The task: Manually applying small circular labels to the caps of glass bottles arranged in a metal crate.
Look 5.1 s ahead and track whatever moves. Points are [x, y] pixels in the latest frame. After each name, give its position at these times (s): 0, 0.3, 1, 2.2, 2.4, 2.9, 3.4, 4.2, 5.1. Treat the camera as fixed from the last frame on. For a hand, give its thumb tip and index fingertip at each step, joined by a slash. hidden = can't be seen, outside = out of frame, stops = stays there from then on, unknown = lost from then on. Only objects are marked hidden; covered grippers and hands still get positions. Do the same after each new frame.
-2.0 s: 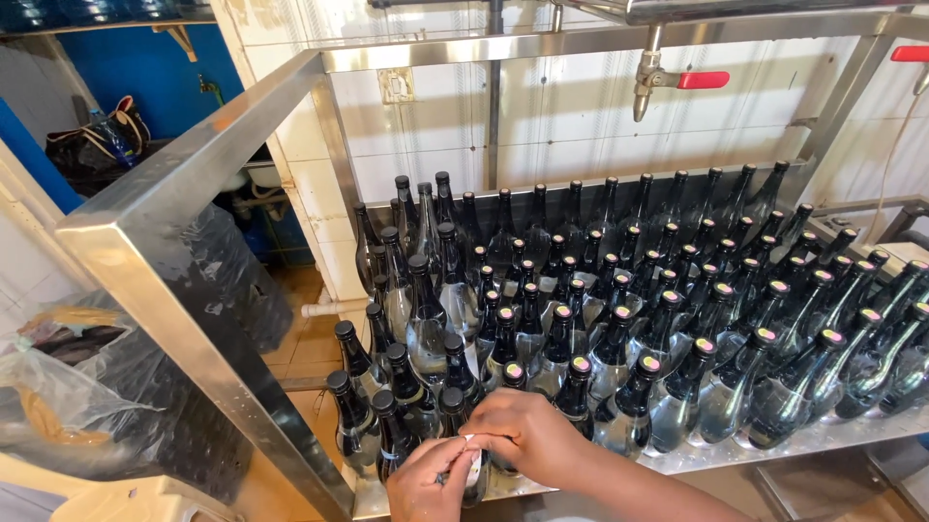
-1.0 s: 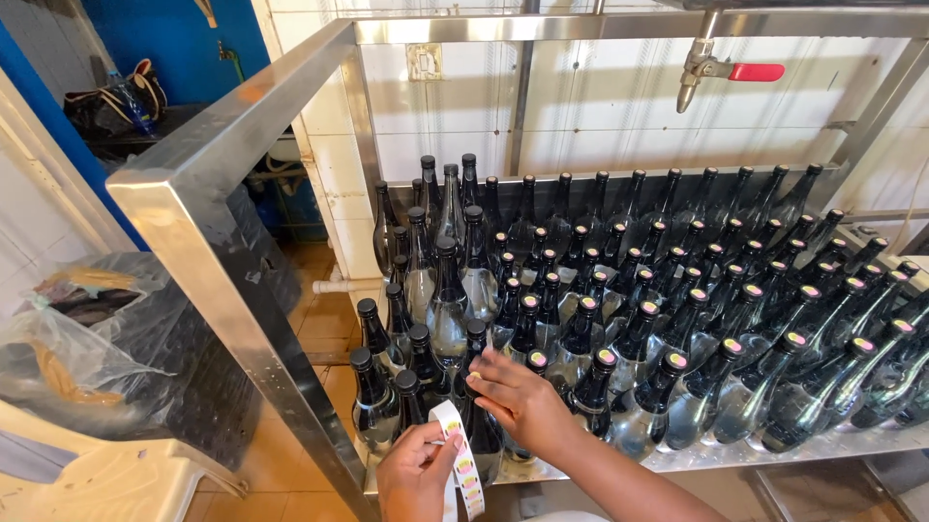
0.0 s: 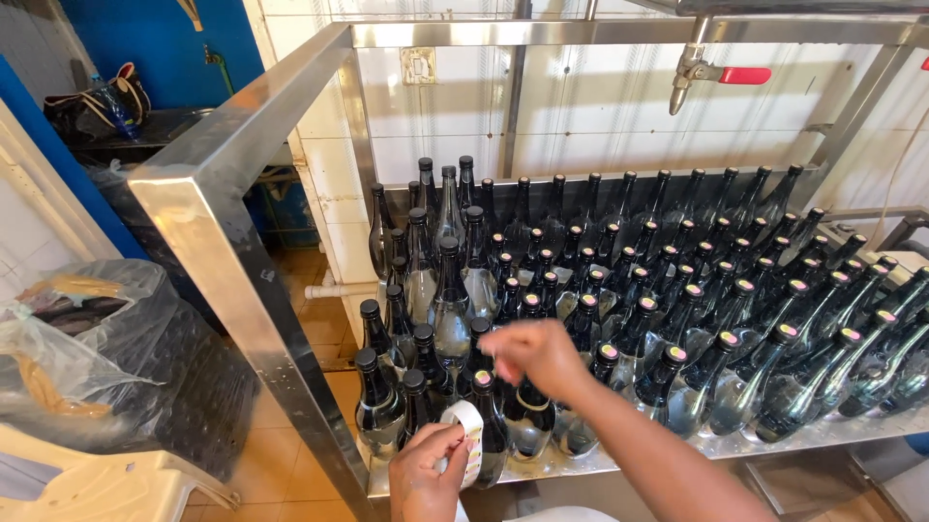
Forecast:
short white strip of round stickers: [469, 439] [449, 457] [426, 465] [380, 453] [387, 447] [417, 449] [408, 469] [389, 459] [409, 451]
left hand: [467, 443]/[468, 434] [443, 439]/[445, 429] [418, 443]/[420, 435] [388, 440]/[390, 433] [394, 437]/[396, 429] [430, 453]/[429, 441] [409, 449]/[413, 439] [393, 434]/[395, 439] [413, 439]/[400, 456]
right hand: [495, 336]/[481, 352] [487, 342]/[475, 316] [498, 325]/[494, 304] [426, 400]/[409, 378] [421, 409]/[411, 380] [417, 450]/[405, 429] [381, 355]/[390, 377] [416, 367]/[376, 342] [408, 345]/[402, 358]

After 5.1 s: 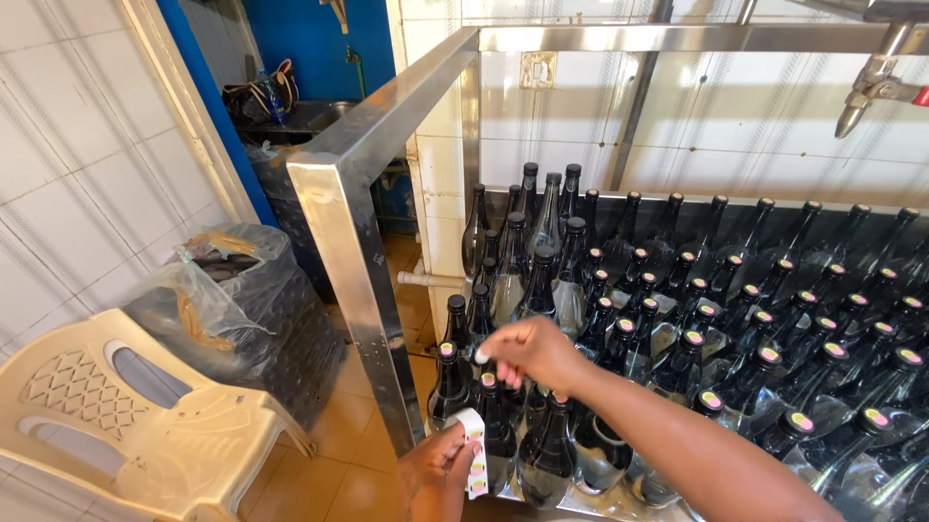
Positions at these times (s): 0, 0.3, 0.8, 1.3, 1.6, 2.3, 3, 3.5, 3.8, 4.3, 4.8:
short white strip of round stickers: [473, 452] [472, 450] [457, 444] [425, 459] [303, 458] [196, 395] [374, 294] [400, 279] [404, 281] [417, 279] [450, 289]
left hand: [479, 441]/[464, 455] [474, 438]/[472, 424] [456, 427]/[463, 419] [428, 463]/[434, 451] [313, 460]/[317, 456] [198, 411]/[208, 397] [362, 297]/[370, 300] [384, 278]/[392, 287] [395, 276]/[402, 289] [421, 294]/[433, 295] [442, 282]/[461, 292]
right hand: [488, 348]/[480, 360] [503, 346]/[493, 330] [513, 344]/[498, 333] [416, 466]/[403, 447] [281, 462]/[274, 456] [196, 365]/[193, 363] [453, 311]/[463, 300] [462, 328]/[479, 304] [451, 329]/[483, 317] [410, 265]/[423, 261] [466, 286]/[476, 286]

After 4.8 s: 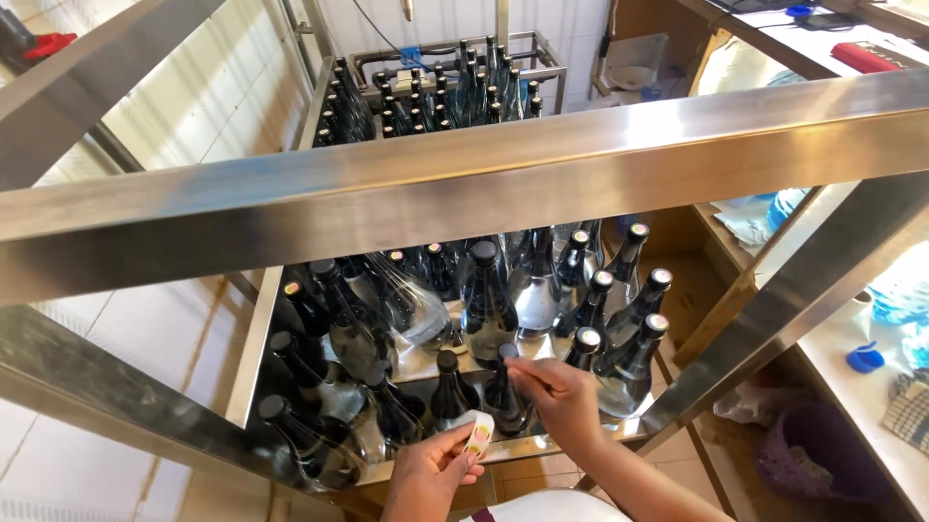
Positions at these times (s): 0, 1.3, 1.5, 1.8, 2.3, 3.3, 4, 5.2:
short white strip of round stickers: [478, 438] [445, 428] [429, 451] [433, 434] [393, 456] [372, 448] [400, 465] [390, 448]
left hand: [472, 453]/[474, 422] [446, 433]/[451, 427] [437, 441]/[442, 433] [427, 446]/[431, 430] [403, 466]/[392, 494] [395, 461]/[394, 445] [403, 494]/[404, 483] [386, 503]/[395, 460]
right hand: [512, 377]/[509, 362] [458, 422]/[457, 397] [430, 447]/[424, 425] [433, 419]/[429, 427] [450, 375]/[445, 354] [391, 457]/[386, 450] [380, 376]/[385, 380] [398, 370]/[395, 374]

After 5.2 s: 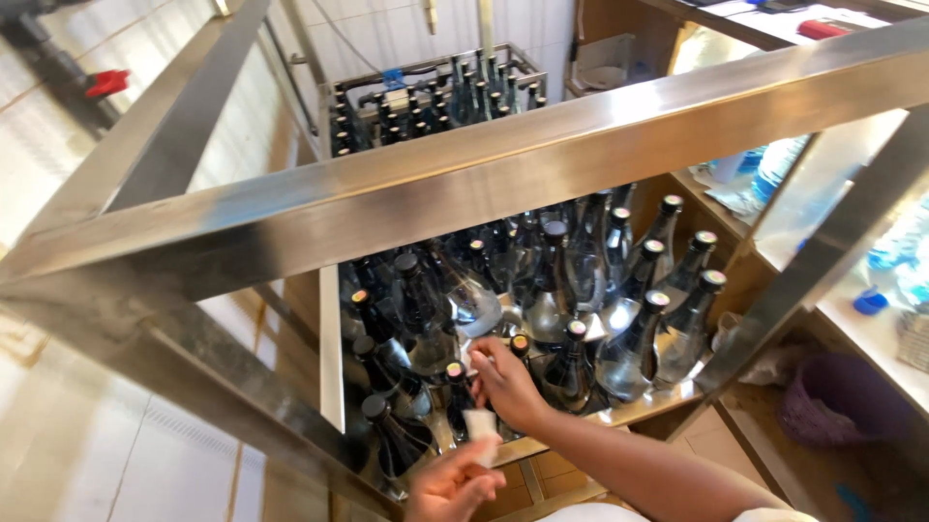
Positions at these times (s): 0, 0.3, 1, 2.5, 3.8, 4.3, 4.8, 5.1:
short white strip of round stickers: [480, 429] [484, 445] outside hidden hidden hidden hidden hidden
long white strip of round stickers: hidden hidden hidden hidden [923, 48] outside [908, 251] outside
left hand: [492, 479]/[488, 439] [498, 439]/[442, 385] outside [785, 315]/[779, 324] [724, 246]/[721, 249] [750, 233]/[736, 227] [790, 307]/[776, 284] outside
right hand: [472, 354]/[467, 361] [550, 496]/[556, 499] outside [756, 414]/[752, 410] outside outside [891, 299]/[888, 290] [820, 465]/[820, 455]

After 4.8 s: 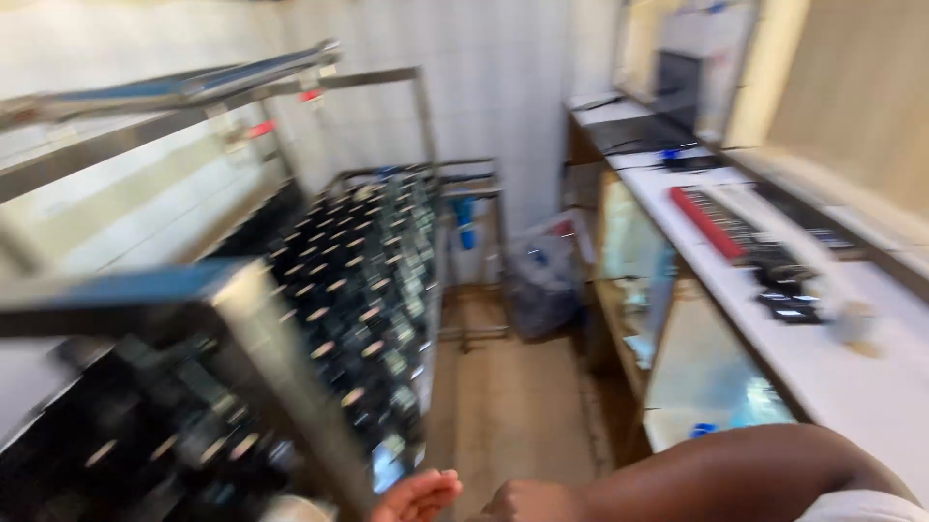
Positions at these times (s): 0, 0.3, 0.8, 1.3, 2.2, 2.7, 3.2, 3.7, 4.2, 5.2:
long white strip of round stickers: [480, 487] outside outside outside outside outside outside outside outside outside
left hand: [417, 509]/[439, 476] outside outside outside outside outside outside outside outside outside
right hand: outside outside outside outside outside outside outside outside [47, 432]/[30, 414] outside

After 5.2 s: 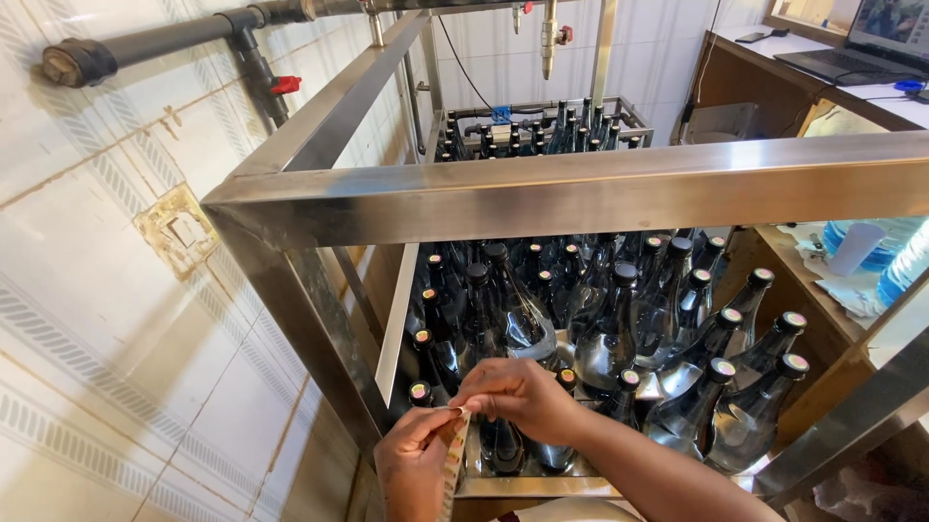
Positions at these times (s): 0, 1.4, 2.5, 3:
long white strip of round stickers: [456, 449] [460, 418] [479, 424] [477, 397]
left hand: [463, 420]/[462, 411] [455, 385]/[456, 385] [472, 388]/[472, 379] [472, 399]/[479, 384]
right hand: [465, 405]/[450, 403] [470, 383]/[466, 348] [476, 379]/[463, 360] [498, 249]/[515, 269]

